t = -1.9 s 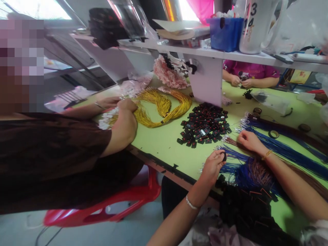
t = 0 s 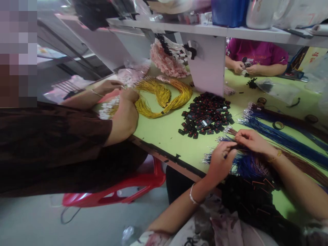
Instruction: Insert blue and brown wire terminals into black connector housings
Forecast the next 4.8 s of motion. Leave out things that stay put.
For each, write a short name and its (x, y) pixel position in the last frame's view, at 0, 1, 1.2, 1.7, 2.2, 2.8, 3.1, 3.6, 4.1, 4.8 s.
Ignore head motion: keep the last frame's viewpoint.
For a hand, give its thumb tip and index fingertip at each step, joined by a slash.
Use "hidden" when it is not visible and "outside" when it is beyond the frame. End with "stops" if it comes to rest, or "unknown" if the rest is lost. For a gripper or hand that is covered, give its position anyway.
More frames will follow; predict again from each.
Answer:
black connector housing: hidden hidden (202, 133) (211, 146) (220, 141) (219, 144) (220, 145) (221, 147) (218, 152) (219, 155)
left hand: (239, 151)/(240, 146) (203, 134)/(205, 132) (202, 135)/(203, 134) (214, 149)/(212, 143) (221, 143)/(222, 138) (219, 141)/(221, 139) (222, 142)/(221, 141) (222, 141)/(220, 142) (222, 154)/(223, 152) (222, 151)/(221, 150)
right hand: (235, 140)/(236, 144) (227, 150)/(229, 152) (228, 149)/(229, 152) (222, 148)/(224, 149) (227, 146)/(228, 147) (227, 147)/(227, 149) (226, 148)/(226, 150) (225, 147)/(227, 151) (231, 146)/(232, 147) (236, 144)/(237, 142)

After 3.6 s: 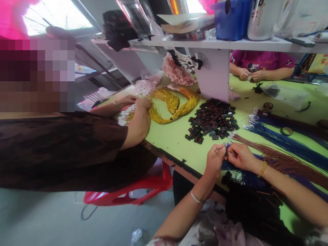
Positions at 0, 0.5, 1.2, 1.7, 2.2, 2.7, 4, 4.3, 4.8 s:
black connector housing: (225, 153) (223, 158) (224, 161) (225, 162) (224, 166) (223, 162) (227, 154) stops
left hand: (227, 147)/(225, 148) (227, 160)/(227, 159) (226, 157)/(225, 156) (228, 160)/(227, 159) (228, 167)/(230, 166) (228, 162)/(228, 161) (227, 151)/(226, 149) (227, 151)/(227, 149) (229, 152)/(227, 150)
right hand: (230, 154)/(231, 157) (236, 152)/(238, 153) (241, 150)/(242, 148) (236, 151)/(236, 146) (237, 150)/(237, 147) (243, 150)/(243, 150) (236, 154)/(237, 157) stops

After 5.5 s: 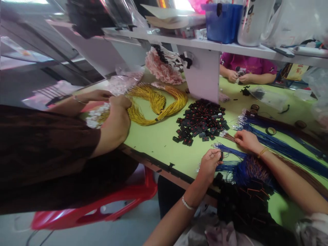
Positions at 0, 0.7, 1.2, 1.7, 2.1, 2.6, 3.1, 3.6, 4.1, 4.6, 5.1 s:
black connector housing: hidden hidden hidden hidden hidden hidden hidden (202, 141) (211, 151) stops
left hand: (222, 153)/(219, 152) (221, 150)/(219, 149) (220, 150)/(218, 148) (220, 150)/(219, 149) (223, 151)/(220, 151) (262, 181)/(261, 170) (236, 164)/(241, 161) (203, 144)/(205, 142) (211, 149)/(211, 146) (212, 151)/(213, 148) (213, 152)/(213, 149)
right hand: (236, 139)/(236, 140) (226, 139)/(227, 142) (226, 150)/(226, 155) (227, 153)/(228, 158) (227, 155)/(227, 158) (229, 149)/(230, 153) (220, 161)/(220, 163) (220, 157)/(221, 158) stops

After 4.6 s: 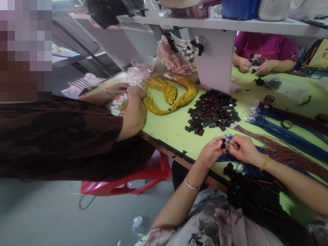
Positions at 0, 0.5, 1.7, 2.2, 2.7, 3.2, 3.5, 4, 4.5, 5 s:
black connector housing: (223, 143) (224, 143) (224, 145) (226, 145) (229, 143) (230, 145) (232, 146) (230, 144) stops
left hand: (223, 142)/(224, 139) (225, 142)/(224, 139) (225, 143)/(224, 141) (227, 143)/(226, 140) (229, 142)/(228, 138) (233, 144)/(230, 141) (234, 144)/(231, 143) (232, 142)/(230, 141) stops
right hand: (231, 146)/(233, 148) (230, 147)/(232, 149) (242, 139)/(242, 140) (237, 136)/(238, 138) (237, 145)/(238, 148) (236, 146)/(237, 149) (237, 148)/(238, 151) (247, 130)/(248, 133) (249, 129)/(253, 132) (241, 123)/(243, 126)

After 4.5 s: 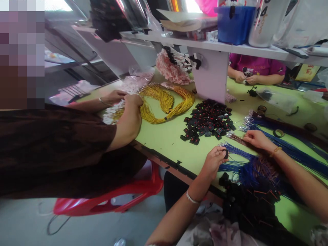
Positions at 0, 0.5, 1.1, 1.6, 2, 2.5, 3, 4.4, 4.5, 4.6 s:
left hand: (228, 151)/(226, 150) (229, 151)/(227, 149) (228, 151)/(227, 148) (229, 151)/(228, 148) (231, 152)/(229, 150) (290, 200)/(289, 186) (222, 155)/(227, 151) (218, 151)/(220, 148) stops
right hand: (244, 138)/(248, 140) (236, 132)/(238, 135) (236, 153)/(236, 154) (236, 154)/(236, 155) (235, 154)/(235, 157) (235, 148)/(237, 151) (227, 159)/(228, 161) (224, 156)/(227, 159) stops

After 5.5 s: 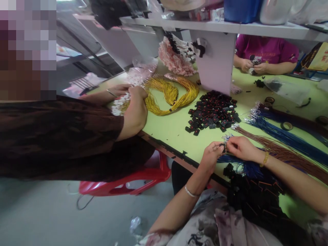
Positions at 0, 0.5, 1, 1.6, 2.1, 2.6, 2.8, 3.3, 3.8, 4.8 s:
black connector housing: (224, 148) (225, 145) (227, 143) (229, 145) (231, 147) (232, 147) (231, 145) (230, 145) (230, 144) (233, 147)
left hand: (225, 147)/(224, 145) (227, 144)/(226, 141) (228, 142)/(229, 139) (230, 142)/(231, 141) (233, 144)/(232, 144) (234, 143)/(231, 142) (232, 142)/(230, 142) (232, 142)/(231, 141) (231, 142)/(231, 140) (235, 145)/(233, 143)
right hand: (230, 145)/(231, 149) (243, 136)/(244, 138) (234, 144)/(235, 145) (236, 148)/(237, 149) (235, 148)/(235, 150) (238, 142)/(239, 145) (247, 132)/(249, 133) (241, 128)/(242, 131) (239, 145)/(240, 146) (237, 148)/(238, 150)

